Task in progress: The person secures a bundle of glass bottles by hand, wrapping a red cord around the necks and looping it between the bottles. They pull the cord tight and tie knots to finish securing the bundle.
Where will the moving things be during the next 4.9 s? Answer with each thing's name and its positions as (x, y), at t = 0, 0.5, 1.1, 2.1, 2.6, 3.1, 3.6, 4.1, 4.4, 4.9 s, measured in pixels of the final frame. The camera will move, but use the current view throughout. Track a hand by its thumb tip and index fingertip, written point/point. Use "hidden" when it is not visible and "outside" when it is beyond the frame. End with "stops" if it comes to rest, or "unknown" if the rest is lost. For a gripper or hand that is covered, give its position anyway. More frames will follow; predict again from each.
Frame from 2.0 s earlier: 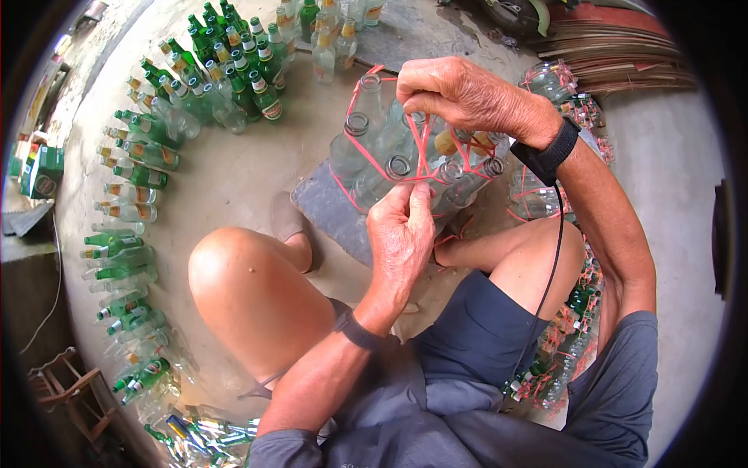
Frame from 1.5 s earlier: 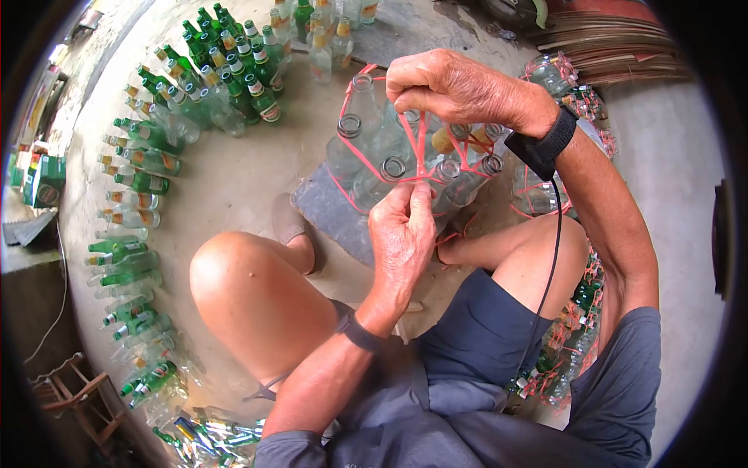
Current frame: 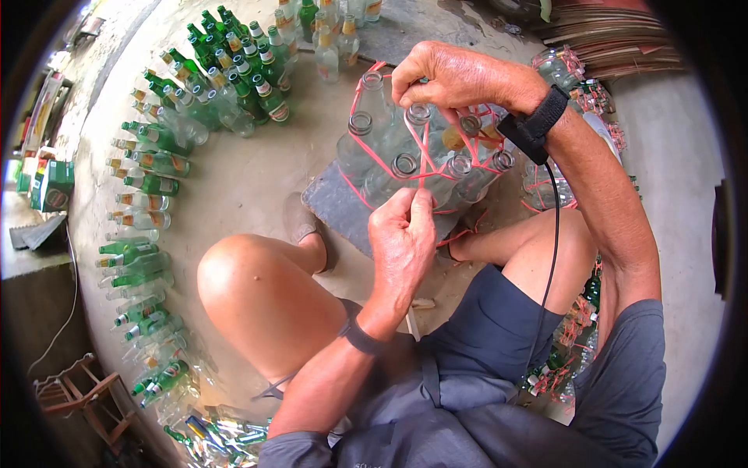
left hand: (424, 190)/(431, 206) (424, 210)/(430, 228) (418, 209)/(423, 224) (400, 202)/(412, 220) (419, 188)/(426, 193) (413, 187)/(422, 196) (408, 189)/(407, 199) (400, 208)/(401, 214) (409, 199)/(405, 209) (418, 150)/(410, 158)
right hand: (411, 103)/(407, 108) (409, 104)/(406, 106) (436, 185)/(437, 163) (414, 205)/(425, 217) (412, 231)/(420, 232) (449, 202)/(464, 179) (430, 179)/(444, 165) (429, 176)/(442, 165) stops

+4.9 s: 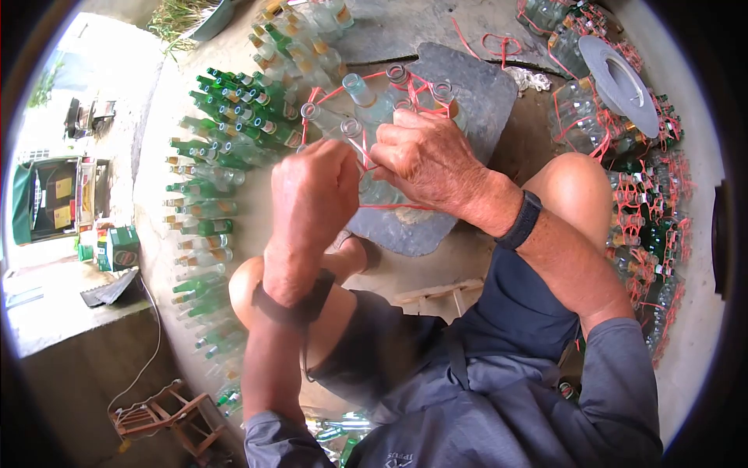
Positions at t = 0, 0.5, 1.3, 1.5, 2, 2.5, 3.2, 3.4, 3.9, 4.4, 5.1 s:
bundle of clear glass bottles: (374, 131) (374, 135) (376, 137) (380, 138) (390, 137) (394, 136) (390, 146) (378, 156) (372, 153) (366, 156) (359, 148)
red plastic cord: (363, 161) (361, 162) (367, 165) (370, 166) (402, 178) (417, 177) (405, 194) (404, 194) (394, 193) stops
left hand: (349, 156)/(346, 165) (336, 159)/(336, 157) (338, 170)/(339, 172) (340, 173)/(341, 177) (394, 183)/(396, 185) (416, 190)/(414, 182) (399, 207)/(399, 203) (400, 203)/(400, 204) (396, 195)/(398, 210) stops
right hand: (385, 169)/(387, 161) (392, 166)/(389, 160) (443, 140)/(431, 120) (442, 146)/(432, 118) (449, 93)/(430, 81) (449, 84)/(427, 71) (453, 90)/(424, 76) (420, 152)/(394, 149) (413, 179)/(401, 193) (412, 184)/(401, 200) (418, 180)/(408, 185)

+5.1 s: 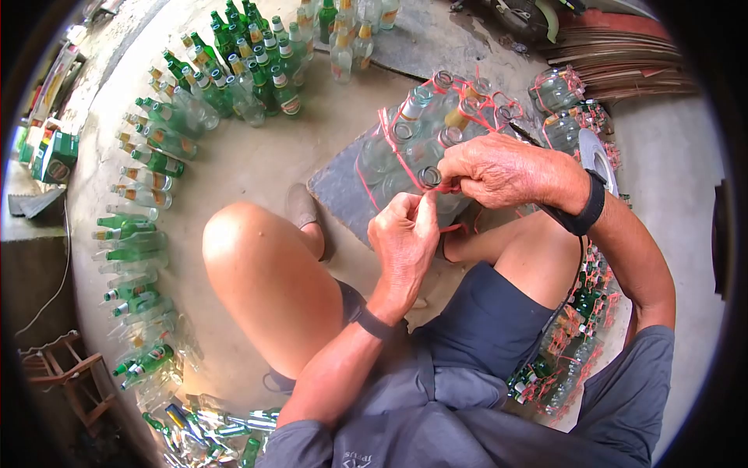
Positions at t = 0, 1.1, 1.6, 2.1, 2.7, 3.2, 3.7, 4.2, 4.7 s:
red plastic cord: (432, 191) (433, 189) (435, 189) (437, 189) (443, 187) (445, 188) (451, 186) stops
left hand: (428, 194)/(421, 207) (426, 193)/(422, 205) (430, 196)/(425, 208) (433, 197)/(428, 208) (440, 196)/(436, 206) (443, 196)/(438, 208) stops
right hand: (466, 184)/(452, 186) (472, 183)/(469, 175) (473, 180)/(470, 174) (471, 191)/(469, 177) (468, 170)/(470, 163) (464, 172)/(462, 169) (476, 158)/(489, 144) (465, 130)/(468, 121) (446, 121)/(447, 114)

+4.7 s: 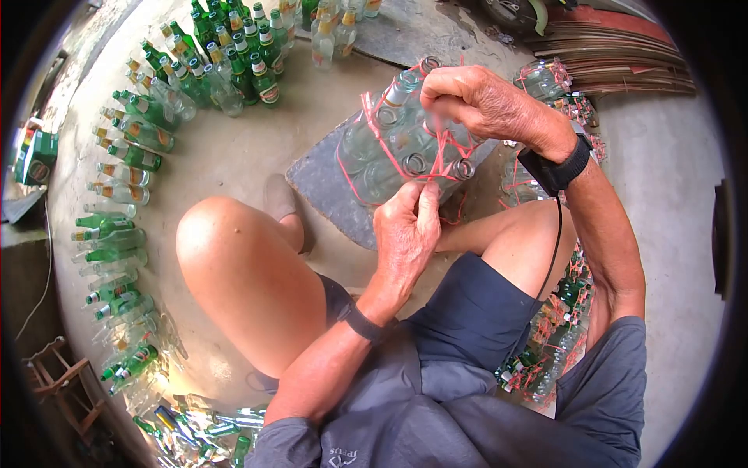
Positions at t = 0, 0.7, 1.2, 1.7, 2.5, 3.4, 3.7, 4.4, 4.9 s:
red plastic cord: (437, 171) (431, 175) (425, 181) (423, 179) (421, 174) (416, 178) (416, 179) (430, 170) (429, 163)
left hand: (433, 186)/(427, 198) (427, 194)/(420, 213) (420, 205)/(420, 218) (413, 206)/(415, 220) (418, 186)/(423, 199) (404, 190)/(400, 202) (406, 196)/(401, 205) (420, 175)/(409, 180) (417, 139)/(406, 145)
right hand: (433, 108)/(435, 101) (429, 114)/(423, 115) (466, 155)/(467, 155) (415, 193)/(418, 207) (464, 196)/(478, 184) (437, 176)/(452, 161) (436, 173)/(451, 159) (438, 172)/(449, 164) (438, 179)/(450, 163)

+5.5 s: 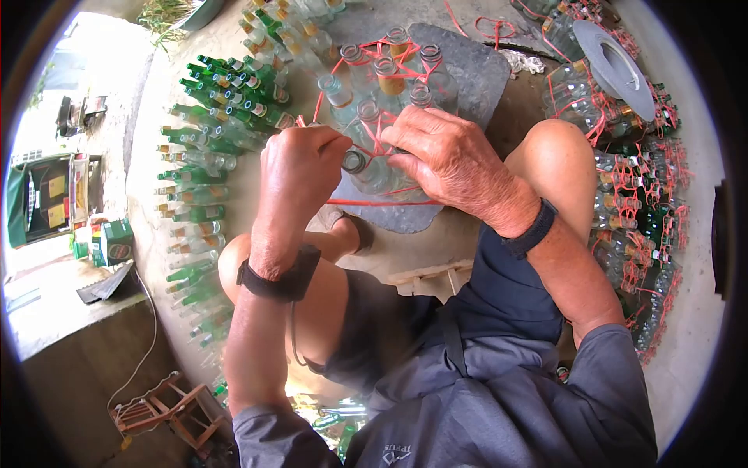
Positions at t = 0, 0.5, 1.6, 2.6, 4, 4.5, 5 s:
bundle of clear glass bottles: (381, 112) (380, 115) (379, 118) (397, 108) (391, 103) stops
red plastic cord: (373, 152) (374, 155) (371, 156) (404, 159) (388, 152) stops
left hand: (342, 142)/(341, 142) (339, 155)/(338, 154) (339, 164)/(345, 159) (397, 169)/(402, 161) (387, 156)/(390, 170) (386, 158)/(387, 167) (387, 154)/(387, 177)
right hand: (395, 163)/(391, 141) (403, 163)/(390, 138) (403, 160)/(390, 138) (450, 120)/(431, 104) (423, 139)/(395, 153) (415, 141)/(398, 154) (407, 151)/(405, 141)

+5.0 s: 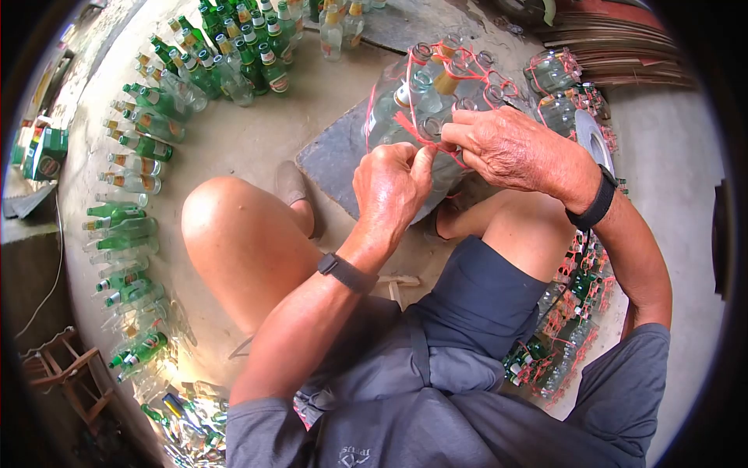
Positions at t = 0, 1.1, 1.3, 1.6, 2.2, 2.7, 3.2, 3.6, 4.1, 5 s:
bundle of clear glass bottles: (437, 108) (440, 110) (441, 109) (444, 109) (446, 106) (443, 106) (444, 110) (443, 109) (443, 117) (455, 113)
red plastic cord: (435, 145) (448, 149) (450, 151) (456, 151) (457, 147) (451, 147) (443, 149) (435, 154) (433, 157) (436, 150)
left hand: (429, 149)/(413, 170) (440, 156)/(422, 173) (441, 157)/(427, 174) (442, 156)/(431, 170) (447, 157)/(437, 167) (441, 156)/(433, 167) (430, 159)/(422, 172) (417, 173)/(409, 187) (416, 175)/(408, 188) (415, 168)/(403, 180)
right hand: (463, 154)/(462, 145) (482, 147)/(486, 137) (481, 140)/(493, 125) (485, 136)/(505, 120) (487, 102)/(489, 93) (467, 93)/(468, 88) (469, 101)/(463, 99) (465, 98)/(456, 93) (455, 156)/(475, 103) (456, 151)/(476, 105)

